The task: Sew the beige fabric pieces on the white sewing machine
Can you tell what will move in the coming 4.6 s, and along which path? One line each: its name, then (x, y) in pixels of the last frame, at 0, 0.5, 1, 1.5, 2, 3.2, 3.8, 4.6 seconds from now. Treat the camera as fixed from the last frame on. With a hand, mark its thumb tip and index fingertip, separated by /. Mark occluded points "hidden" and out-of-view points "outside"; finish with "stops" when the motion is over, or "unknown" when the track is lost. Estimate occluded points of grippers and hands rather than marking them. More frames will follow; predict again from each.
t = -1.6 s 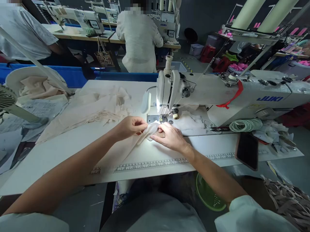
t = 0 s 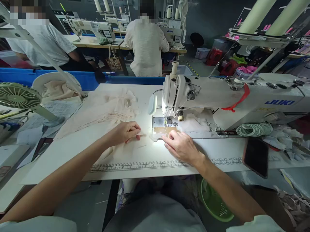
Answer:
sheer beige fabric piece: (116, 143) (127, 135) (129, 134) (130, 132) (130, 135) (120, 136) (121, 133) (121, 132)
small white fabric piece: (157, 137) (165, 132) (166, 132) (167, 131) (165, 132) (174, 126) (176, 125) (180, 126)
left hand: (141, 131)/(137, 133) (166, 129)/(162, 132) (162, 129)/(160, 132) (164, 130)/(160, 132) (163, 129)/(160, 132) (162, 134)/(162, 134) (164, 132)/(163, 134) (162, 129)/(163, 131)
right hand: (165, 142)/(163, 139) (164, 137)/(165, 136) (166, 137)/(165, 135) (170, 136)/(167, 135) (167, 137)/(164, 132) (176, 129)/(171, 125) (177, 130)/(171, 129) (175, 119)/(177, 126)

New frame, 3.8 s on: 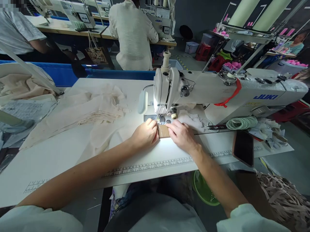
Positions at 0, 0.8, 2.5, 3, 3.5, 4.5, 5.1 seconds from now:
small white fabric piece: hidden hidden hidden (185, 119) (188, 119) (147, 127) (152, 132)
right hand: (170, 127)/(165, 127) (168, 116)/(170, 123) (175, 179)/(170, 180) (189, 123)/(188, 123) (194, 120)/(190, 119) (170, 133)/(163, 136) (159, 136)/(157, 132)

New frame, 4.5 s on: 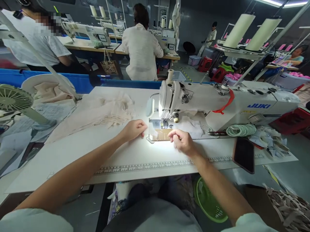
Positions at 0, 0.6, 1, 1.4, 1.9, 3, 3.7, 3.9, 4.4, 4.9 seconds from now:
sheer beige fabric piece: hidden hidden (113, 115) (122, 131) (135, 136) (142, 132) (142, 126) (142, 126) stops
small white fabric piece: (152, 131) (157, 135) (156, 136) (156, 136) (159, 136) (163, 133) (171, 127) (172, 128) (176, 131) (176, 131)
left hand: (148, 127)/(144, 131) (139, 125)/(139, 124) (124, 116)/(123, 118) (143, 128)/(140, 131) (158, 131)/(155, 133) (157, 137)/(162, 137) (161, 134)/(162, 133) (161, 134)/(162, 133) (160, 134)/(161, 134) (159, 130)/(160, 131)
right hand: (173, 136)/(166, 139) (162, 139)/(161, 135) (163, 138)/(160, 135) (162, 139)/(160, 134) (162, 139)/(161, 135) (163, 138)/(162, 137) (172, 131)/(168, 129) (171, 131)/(168, 130) (173, 120)/(175, 127) (174, 121)/(175, 127)

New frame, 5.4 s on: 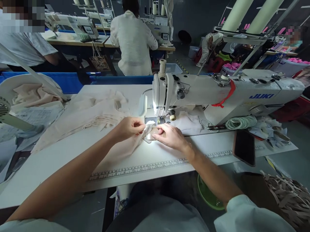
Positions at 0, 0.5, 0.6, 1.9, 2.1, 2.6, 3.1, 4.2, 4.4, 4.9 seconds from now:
sheer beige fabric piece: (127, 146) (108, 157) (106, 158) (121, 157) (121, 157) hidden hidden hidden hidden hidden
sheer beige fabric piece: hidden hidden hidden (106, 144) (117, 138) (121, 137) (120, 136) (112, 138) stops
small white fabric piece: (150, 129) (158, 136) (157, 137) (155, 133) (155, 133) (161, 130) (160, 131) (168, 125) (168, 125) (174, 128)
left hand: (145, 127)/(142, 133) (127, 133)/(124, 137) (124, 135)/(120, 139) (136, 126)/(132, 132) (153, 127)/(149, 131) (155, 128)/(152, 130) (155, 128)/(152, 130) (155, 133)/(157, 132) stops

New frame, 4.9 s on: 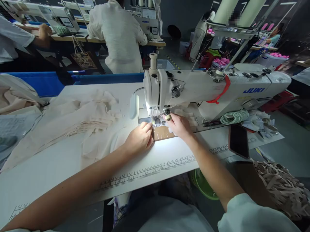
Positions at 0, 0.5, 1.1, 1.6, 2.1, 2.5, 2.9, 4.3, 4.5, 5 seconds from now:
sheer beige fabric piece: (102, 145) (102, 140) (85, 175) (90, 229) (113, 201) hidden hidden hidden hidden hidden
small white fabric piece: (170, 127) (170, 126) (136, 185) (156, 181) hidden hidden hidden hidden hidden hidden
small white fabric piece: hidden hidden (182, 122) (182, 122) (182, 122) (177, 122) (183, 117) (176, 122) (175, 124) (178, 123)
left hand: (150, 134)/(153, 132) (150, 130)/(153, 129) (109, 157)/(100, 163) (118, 198)/(112, 204) (120, 197)/(123, 186) (174, 169)/(179, 164) (179, 121)/(177, 121) (166, 130)/(165, 132) (164, 132)/(159, 135) (121, 124)/(121, 127)
right hand: (165, 116)/(166, 122) (164, 119)/(167, 125) (139, 195)/(136, 193) (161, 175)/(162, 179) (179, 167)/(174, 166) (184, 120)/(181, 121) (187, 119)/(185, 120) stops

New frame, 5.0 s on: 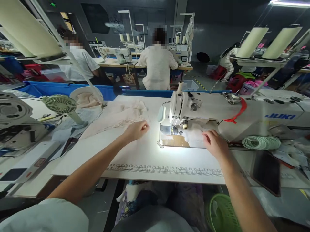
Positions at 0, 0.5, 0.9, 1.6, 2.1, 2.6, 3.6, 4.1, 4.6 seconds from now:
sheer beige fabric piece: hidden hidden (131, 126) (137, 137) (144, 146) (145, 146) (146, 143) (148, 137) (150, 135)
small white fabric piece: (195, 136) (195, 137) (194, 136) (168, 140) (172, 138) (174, 137) (173, 138) (181, 133) (183, 133)
stack of beige fabric pieces: (116, 119) (112, 128) stops
left hand: (148, 126)/(146, 128) (126, 121)/(126, 115) (140, 126)/(139, 126) (164, 136)/(161, 137) (168, 136)/(165, 138) (169, 136)/(166, 138) (168, 144)/(171, 142) (168, 139)/(172, 137) (169, 139)/(171, 138)
right hand: (205, 136)/(201, 134) (206, 135)/(201, 133) (204, 135)/(200, 134) (172, 144)/(171, 140) (172, 144)/(170, 139) (176, 142)/(177, 146) (174, 144)/(172, 143) (183, 135)/(178, 136) (182, 133)/(179, 135)

